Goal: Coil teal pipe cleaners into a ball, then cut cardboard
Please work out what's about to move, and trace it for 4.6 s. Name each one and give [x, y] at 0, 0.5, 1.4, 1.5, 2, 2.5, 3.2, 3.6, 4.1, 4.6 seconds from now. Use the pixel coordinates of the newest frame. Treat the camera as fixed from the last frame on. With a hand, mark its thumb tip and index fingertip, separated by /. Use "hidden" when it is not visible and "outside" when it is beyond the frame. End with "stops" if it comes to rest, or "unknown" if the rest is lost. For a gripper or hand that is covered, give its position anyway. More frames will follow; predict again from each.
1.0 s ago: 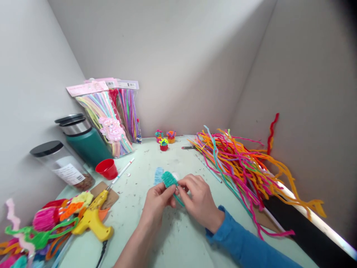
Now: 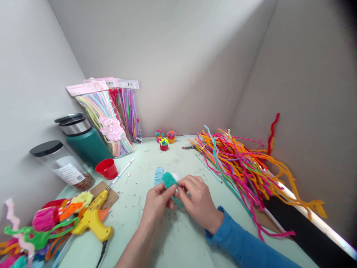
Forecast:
teal woven pipe cleaner piece with loop: [172, 184] [175, 183] [174, 185] [174, 185] [175, 186] [175, 186] [179, 187] [178, 183] [175, 179] [171, 182]
right hand: [181, 188]/[179, 192] [183, 187]/[182, 190] [180, 182]/[179, 183] [181, 183]/[179, 185] [180, 185]/[180, 188] [179, 183]/[179, 186] [178, 182]/[181, 189] [177, 185]/[180, 189] [173, 190]/[177, 191] [172, 192]/[173, 203]

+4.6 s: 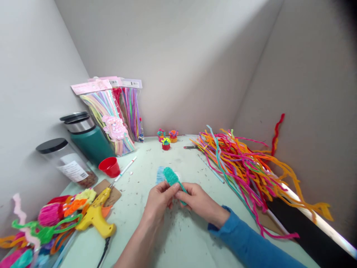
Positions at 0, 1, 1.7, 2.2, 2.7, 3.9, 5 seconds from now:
teal woven pipe cleaner piece with loop: [174, 181] [170, 181] [184, 179] [188, 178] [184, 188] [176, 184] [175, 189]
left hand: [179, 183]/[176, 191] [176, 182]/[175, 187] [190, 193]/[189, 201] [193, 195]/[191, 204] [188, 189]/[189, 197] [177, 179]/[179, 190] [171, 177]/[175, 183]
right hand: [175, 191]/[175, 202] [175, 190]/[178, 203] [187, 174]/[190, 184] [183, 178]/[187, 187] [183, 178]/[184, 185] [177, 186]/[180, 194] [174, 193]/[175, 203]

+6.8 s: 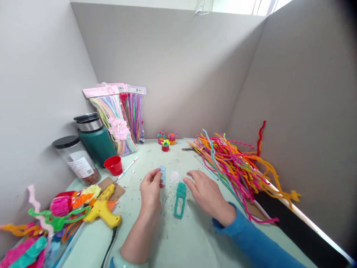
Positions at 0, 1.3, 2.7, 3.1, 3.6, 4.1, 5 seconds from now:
pile of colorful pipe cleaners: [233, 164] [233, 164] [233, 164] [227, 155] [217, 161] [219, 163] [211, 159]
left hand: [162, 172]/[160, 170] [157, 171]/[155, 169] [200, 202]/[188, 182] [200, 202]/[188, 182] unknown
right hand: [186, 179]/[187, 177] [162, 184]/[166, 167] [212, 152]/[208, 148] [219, 159]/[227, 156] [205, 173]/[207, 164] [210, 173]/[207, 165] [217, 163]/[229, 155]

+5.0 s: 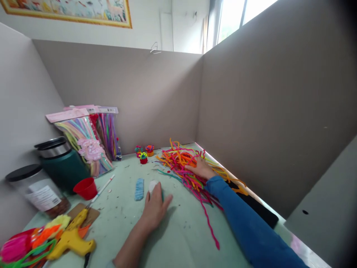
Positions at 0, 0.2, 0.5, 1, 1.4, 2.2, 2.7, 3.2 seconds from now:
long teal pipe cleaner: [172, 176] [172, 176] [172, 176] [172, 176] [172, 176] [172, 176] [172, 176] [176, 186]
long pink pipe cleaner: hidden hidden hidden hidden hidden [179, 169] [160, 191] [163, 198]
pile of colorful pipe cleaners: [184, 164] [183, 166] [182, 166] [187, 155] [193, 159] [199, 160] stops
left hand: [165, 192]/[159, 183] [137, 181]/[145, 178] [153, 185]/[154, 186] [155, 188]/[157, 189] [157, 188]/[159, 190] [164, 193]/[165, 187] [157, 186]/[161, 187] [158, 187]/[160, 187]
right hand: [188, 165]/[197, 157] [184, 174]/[192, 162] [179, 180]/[184, 170] [197, 156]/[198, 153] [206, 153]/[207, 152] [184, 173]/[187, 176] [169, 202]/[172, 206] [189, 180]/[190, 182]

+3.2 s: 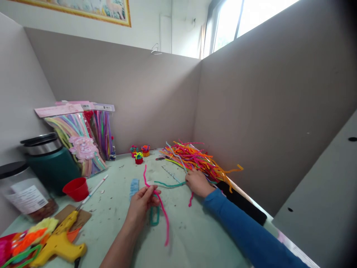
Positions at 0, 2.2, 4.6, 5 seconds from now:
long teal pipe cleaner: [175, 185] [151, 200] [148, 209] [149, 209]
long pink pipe cleaner: [160, 199] [185, 175] stops
pile of colorful pipe cleaners: [195, 161] hidden hidden [194, 147]
left hand: [155, 187]/[157, 188] [159, 188]/[161, 195] stops

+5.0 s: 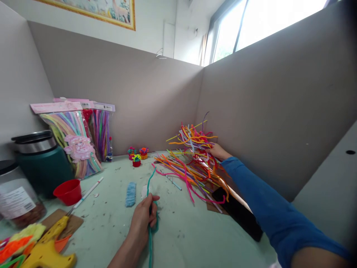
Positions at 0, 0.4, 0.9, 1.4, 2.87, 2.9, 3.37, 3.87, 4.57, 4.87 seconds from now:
long teal pipe cleaner: [150, 216] [150, 216] [149, 216] [148, 216] [167, 192] [167, 192] [174, 192] [175, 195] [160, 186] [165, 187]
pile of colorful pipe cleaners: [194, 151] [194, 152] [188, 165] [188, 163] [192, 162] stops
left hand: [154, 193]/[159, 198] [154, 193]/[158, 198] [153, 195]/[157, 197] [152, 193]/[156, 198] [169, 198]/[173, 208] [169, 199]/[174, 209] unknown
right hand: [204, 151]/[202, 146] [202, 150]/[200, 147] [197, 167]/[196, 160] [199, 163]/[197, 157] [164, 169]/[162, 175] [165, 168]/[163, 175] [170, 165]/[167, 173] [158, 176]/[158, 188] [157, 183]/[155, 190] [161, 184]/[159, 191]

